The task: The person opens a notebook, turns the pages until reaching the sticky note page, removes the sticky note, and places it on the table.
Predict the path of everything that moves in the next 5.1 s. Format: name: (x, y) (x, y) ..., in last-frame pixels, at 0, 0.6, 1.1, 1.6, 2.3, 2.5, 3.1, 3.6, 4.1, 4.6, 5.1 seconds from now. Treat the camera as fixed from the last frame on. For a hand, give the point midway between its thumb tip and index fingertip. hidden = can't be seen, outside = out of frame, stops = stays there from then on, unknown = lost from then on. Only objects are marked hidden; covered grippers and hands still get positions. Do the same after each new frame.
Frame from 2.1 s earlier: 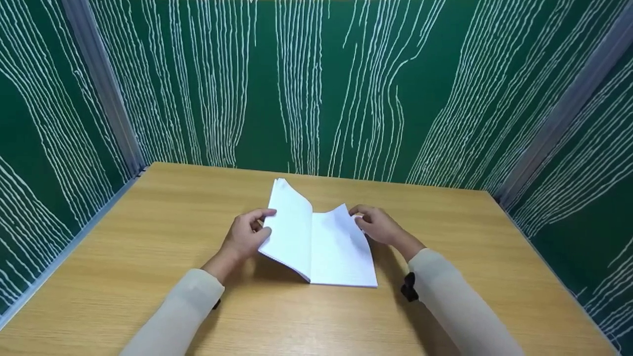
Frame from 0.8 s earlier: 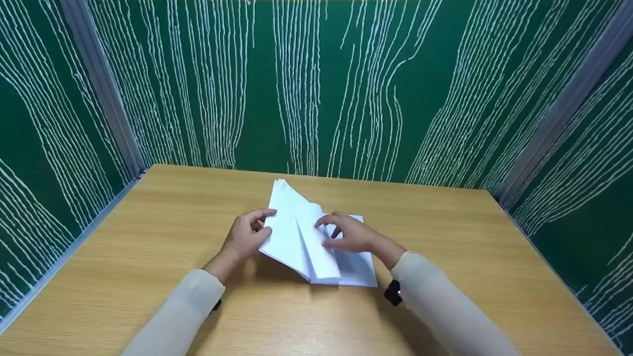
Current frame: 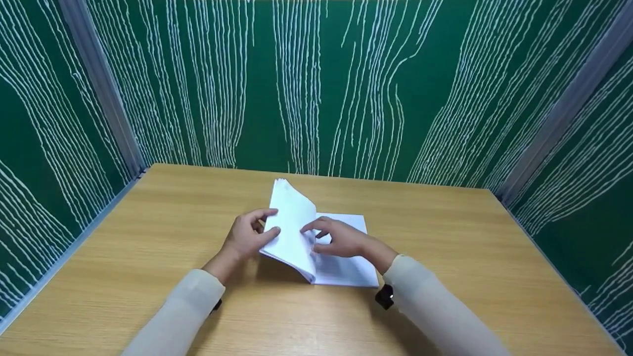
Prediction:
right hand: (319, 239) (346, 222) (371, 221) (373, 221) (373, 221) (372, 221) (375, 221) (367, 218) (358, 220) (348, 225) (337, 232)

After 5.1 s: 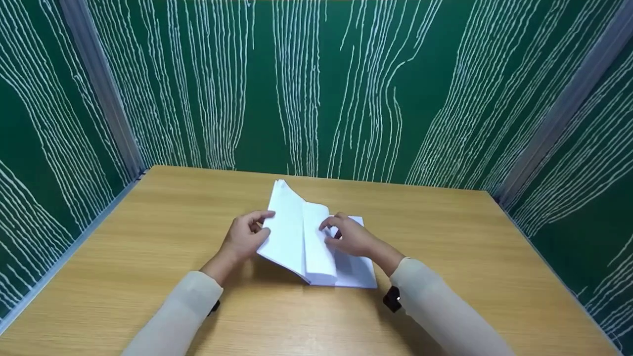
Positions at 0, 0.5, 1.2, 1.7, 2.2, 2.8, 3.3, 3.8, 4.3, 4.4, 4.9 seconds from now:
right hand: (336, 233) (321, 240) (327, 232) (361, 224) (370, 224) stops

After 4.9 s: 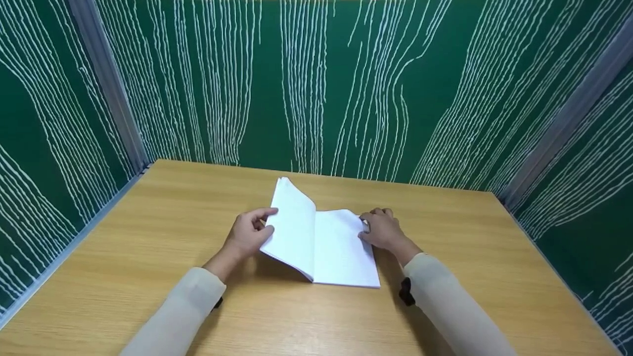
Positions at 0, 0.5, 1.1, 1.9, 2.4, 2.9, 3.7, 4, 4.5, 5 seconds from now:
right hand: (371, 225) (374, 221) (369, 213) (348, 227) (336, 236) (324, 239) (346, 222) (367, 221) (373, 225) (373, 224)

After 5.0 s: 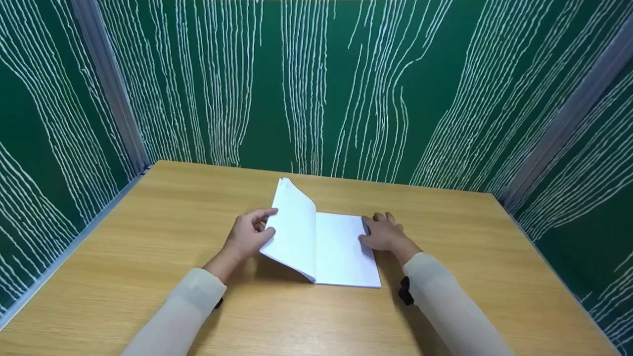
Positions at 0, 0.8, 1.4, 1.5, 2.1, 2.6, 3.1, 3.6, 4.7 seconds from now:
right hand: (374, 225) (371, 223) (375, 220) (377, 218) (373, 217) (363, 219) (348, 227) (332, 237) (364, 221)

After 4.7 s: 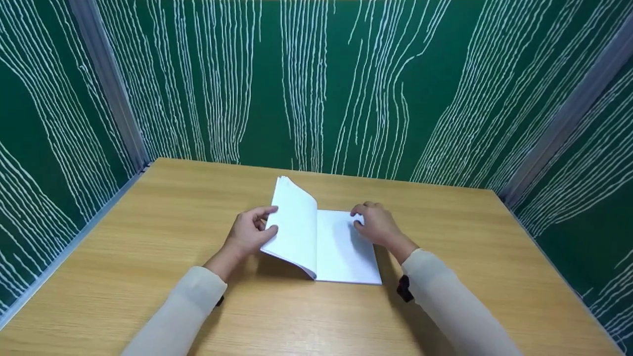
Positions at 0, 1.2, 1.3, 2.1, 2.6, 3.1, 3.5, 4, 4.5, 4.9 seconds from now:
right hand: (364, 218) (375, 219) (374, 220) (374, 220) (373, 220) (374, 218) (375, 209) (356, 213) (334, 230) (322, 236)

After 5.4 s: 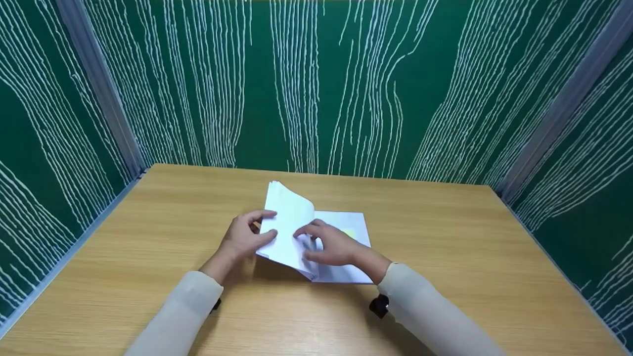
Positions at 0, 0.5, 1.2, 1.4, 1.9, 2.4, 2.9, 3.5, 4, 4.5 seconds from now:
left hand: (290, 221) (285, 230) (281, 241) (279, 244) (286, 252) stops
right hand: (311, 244) (327, 234) (351, 247) (351, 246) (350, 244) (348, 242) (340, 247) (341, 246) (343, 241) (342, 239)

